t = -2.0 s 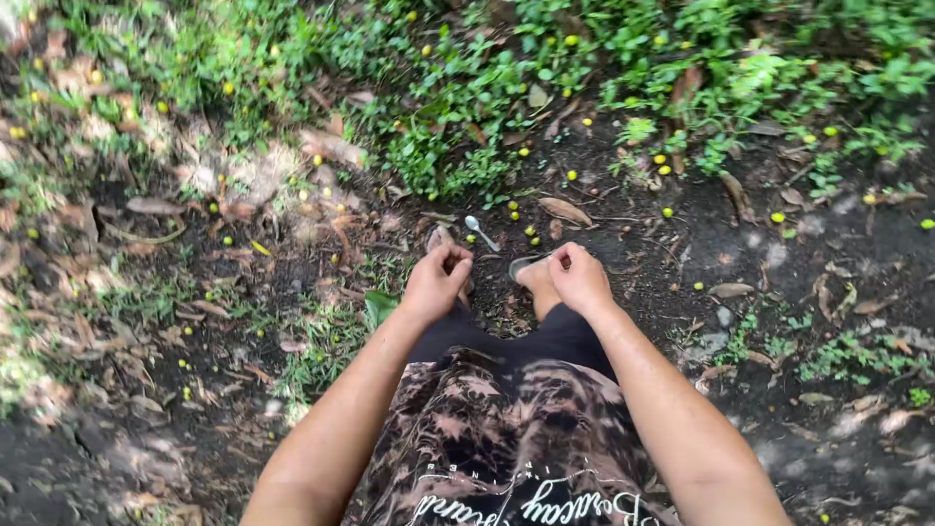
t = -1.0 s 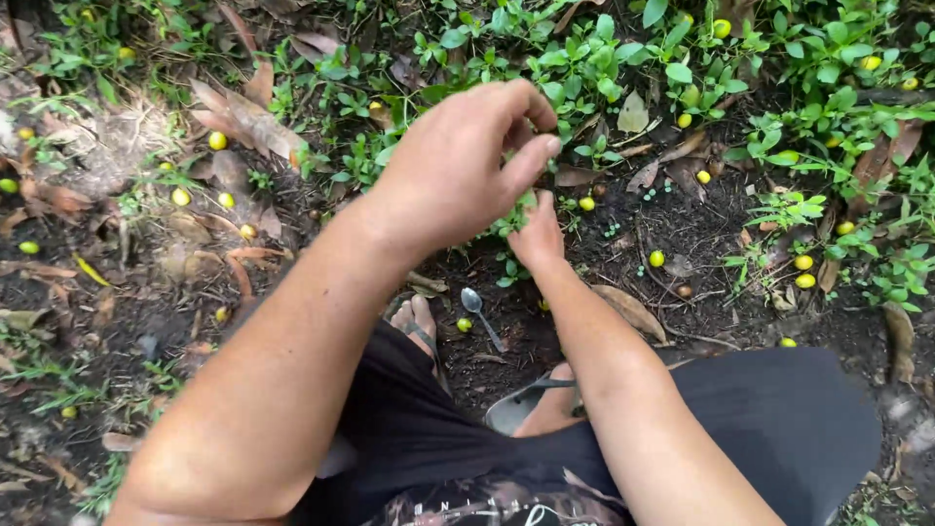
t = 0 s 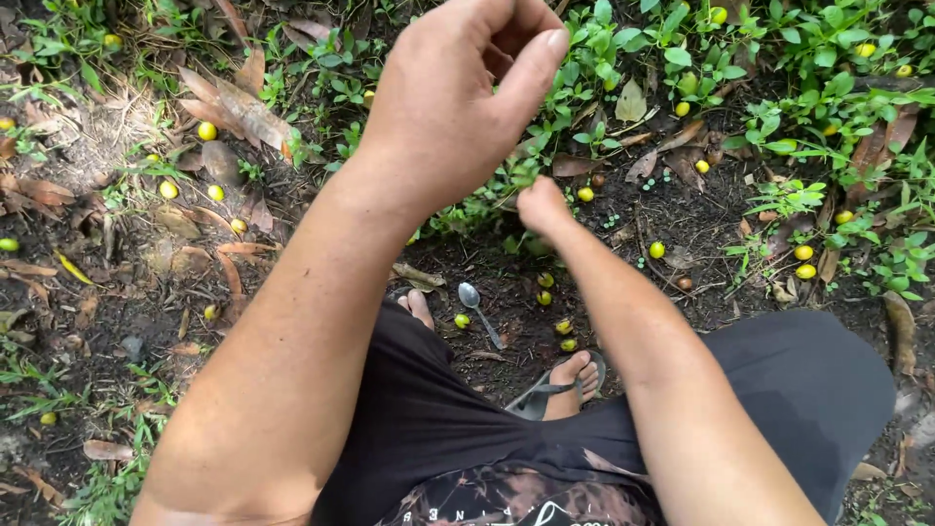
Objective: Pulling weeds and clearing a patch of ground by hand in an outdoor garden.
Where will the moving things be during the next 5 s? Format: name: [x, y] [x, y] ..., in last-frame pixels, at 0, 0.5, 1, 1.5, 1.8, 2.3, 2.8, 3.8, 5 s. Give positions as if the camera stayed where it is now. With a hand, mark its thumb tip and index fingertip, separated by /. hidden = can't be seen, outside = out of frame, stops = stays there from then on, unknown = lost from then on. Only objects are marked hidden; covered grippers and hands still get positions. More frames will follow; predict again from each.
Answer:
leafy green weed clump: [486, 207] [687, 42] [640, 57] [589, 75] hidden hidden hidden hidden hidden
weed clump with dry leaf: [394, 127] [394, 127] [394, 127] [394, 127] [377, 139] [421, 179] [210, 129] hidden hidden
small handful of green weeds: hidden hidden hidden hidden hidden [369, 125] [369, 125] [347, 149] hidden
left hand: [551, 47]/[546, 53] [565, 33]/[565, 33] [539, 4]/[538, 17] [432, 212]/[445, 193] [400, 180]/[394, 168] [400, 222]/[389, 223] [222, 128]/[221, 147] [352, 193]/[341, 196] [421, 225]/[423, 215]
right hand: [530, 194]/[522, 193] [739, 30]/[721, 33] [573, 124]/[638, 57] [505, 233]/[533, 198] [510, 226]/[536, 189] stops

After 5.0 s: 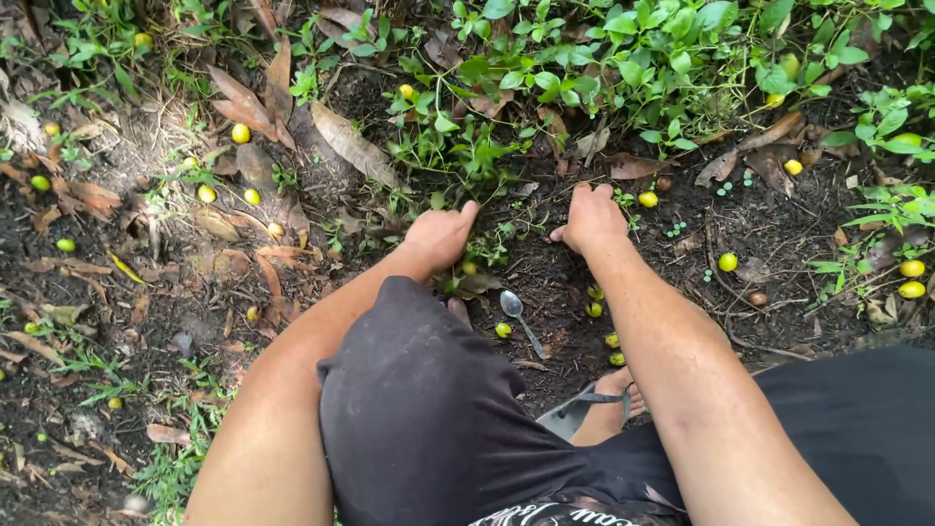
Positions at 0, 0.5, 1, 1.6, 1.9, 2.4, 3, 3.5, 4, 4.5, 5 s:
thin-stemmed weed tuft: [465, 172] [327, 178] hidden hidden hidden hidden hidden hidden hidden hidden hidden
small-leaved weed tuft: hidden [506, 241] [506, 241] [523, 232] [510, 191] [312, 90] hidden hidden hidden hidden hidden
tangled bunch of weeds: hidden hidden hidden hidden hidden hidden [439, 178] [438, 177] [303, 170] hidden hidden
broad-leaved weed clump: hidden hidden hidden hidden hidden hidden [635, 67] [635, 67] [635, 67] [635, 67] [654, 6]
left hand: [462, 232]/[464, 221] [296, 200]/[276, 185] [497, 260]/[511, 212] [506, 252]/[507, 233] [498, 209]/[498, 200] [305, 133]/[251, 90] [527, 222]/[523, 203] [531, 211]/[531, 203] [266, 169]/[236, 144] [539, 130]/[524, 137] [680, 121]/[739, 26]

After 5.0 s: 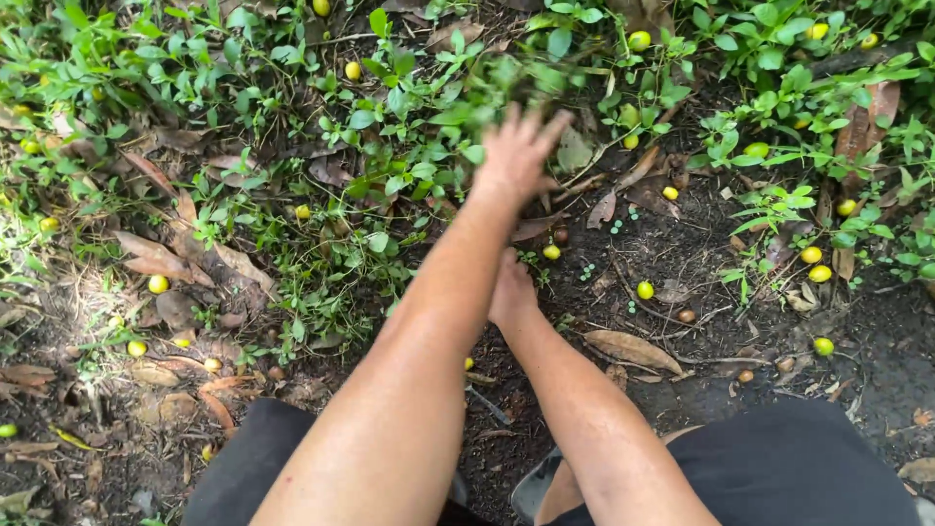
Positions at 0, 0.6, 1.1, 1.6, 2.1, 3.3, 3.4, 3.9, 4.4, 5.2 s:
broad-leaved weed clump: [511, 91] [466, 124] [373, 138] [328, 148] hidden hidden hidden hidden hidden hidden
loose bundle of green weeds: hidden hidden hidden hidden [364, 124] [337, 160] [303, 167] [308, 172] [304, 187] [214, 222]
left hand: [554, 188]/[569, 107] [440, 163]/[442, 160] [330, 150]/[299, 148] [497, 196]/[478, 104] [439, 202]/[435, 204] [350, 193]/[349, 181] [322, 209]/[319, 198] [441, 207]/[410, 140] [393, 210]/[384, 206] [371, 240]/[353, 196]
right hand: [475, 308]/[500, 256] [476, 316]/[495, 267] stops

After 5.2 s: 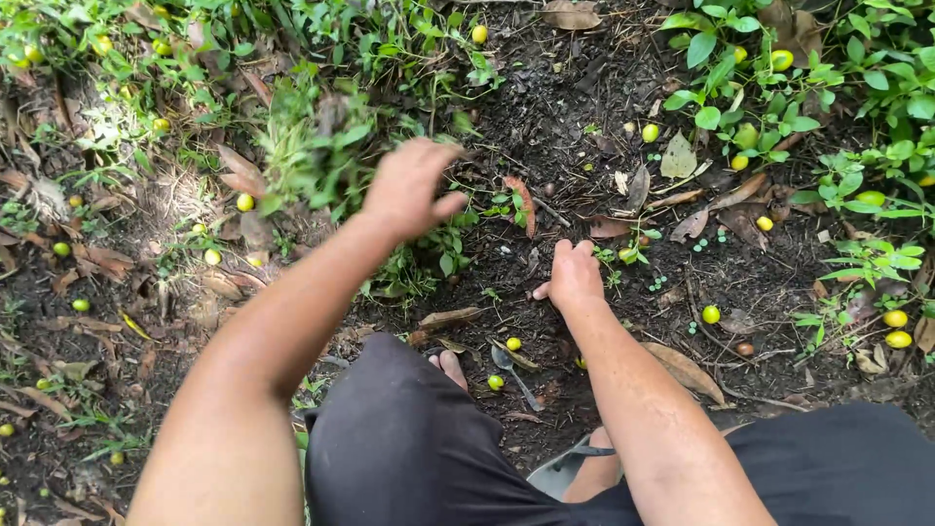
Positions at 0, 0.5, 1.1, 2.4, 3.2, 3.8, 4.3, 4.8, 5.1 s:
leafy weed sprigs: [431, 251] [406, 216] [267, 234] hidden hidden hidden hidden hidden hidden
bushy green weed clump: hidden hidden hidden [744, 8] [744, 8] outside outside outside outside
left hand: [462, 196]/[456, 149] [487, 223]/[487, 208] [306, 245]/[288, 226] [376, 229]/[367, 226] [480, 91]/[469, 78] [544, 143]/[512, 104] [589, 43]/outside [587, 74]/outside [611, 46]/outside
right hand: [537, 297]/[565, 258] [536, 298]/[565, 257] [535, 300]/[565, 260] [681, 62]/[706, 63] [711, 70]/[727, 4] [817, 29]/[828, 40] [786, 1]/outside outside outside

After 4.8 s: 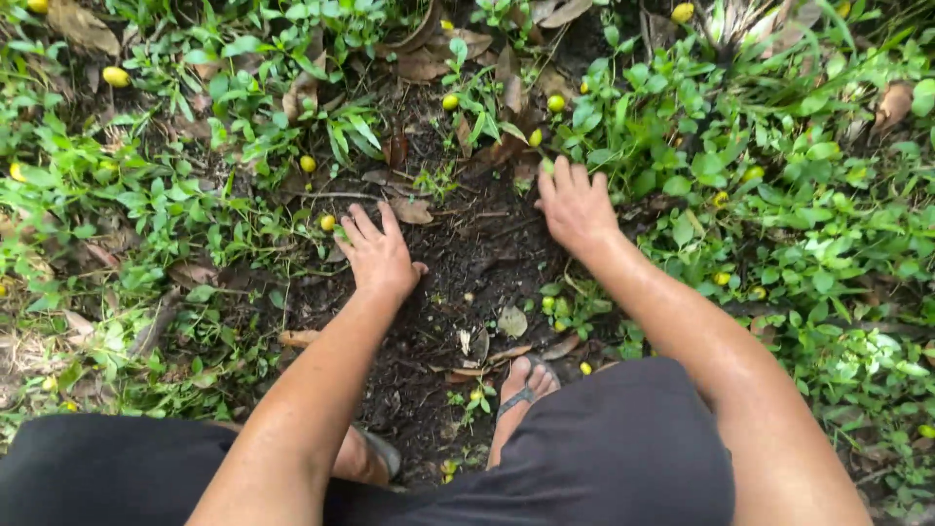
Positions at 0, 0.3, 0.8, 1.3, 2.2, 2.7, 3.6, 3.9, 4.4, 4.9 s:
bushy green weed clump: [606, 134] [639, 149] [672, 157] [663, 181] hidden hidden hidden hidden hidden hidden
bunch of weeds and grass: hidden hidden hidden hidden [637, 124] [637, 124] [691, 182] [696, 281] [707, 314] hidden
left hand: [421, 271]/[378, 204] [435, 260]/[393, 188] [429, 264]/[393, 188] [430, 264]/[394, 187] [429, 263]/[394, 186] [430, 265]/[395, 187] [428, 267]/[393, 190] [426, 265]/[391, 188] [424, 262]/[405, 192] [426, 250]/[408, 180]
right hand: [545, 200]/[549, 163] [580, 184]/[586, 188] [587, 221]/[598, 194] [579, 243]/[594, 249] [576, 222]/[580, 195] [625, 180]/[662, 125] [666, 214]/[680, 215] [694, 327]/[695, 338] [703, 360]/[749, 322] [621, 339]/[655, 330]

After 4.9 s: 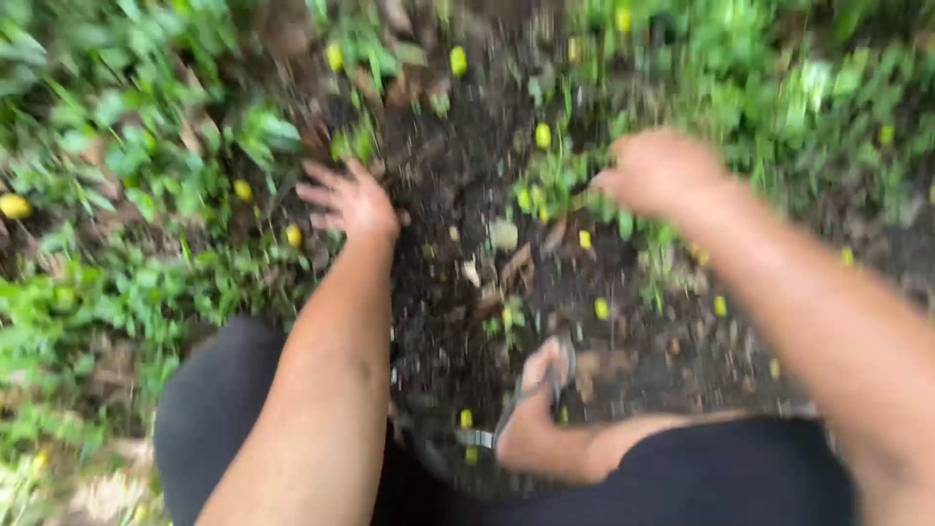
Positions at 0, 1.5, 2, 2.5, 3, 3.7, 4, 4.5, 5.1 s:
dark wooden stick: hidden hidden hidden [649, 2] [632, 70] [579, 106] [608, 227] hidden hidden
right hand: [602, 181]/[626, 160] [505, 159]/[531, 143] [567, 36]/outside [588, 55]/[611, 50] [578, 151]/[580, 162] [587, 175]/[601, 161] [651, 261]/[638, 239] [610, 133]/[629, 131] [583, 117]/[589, 132]

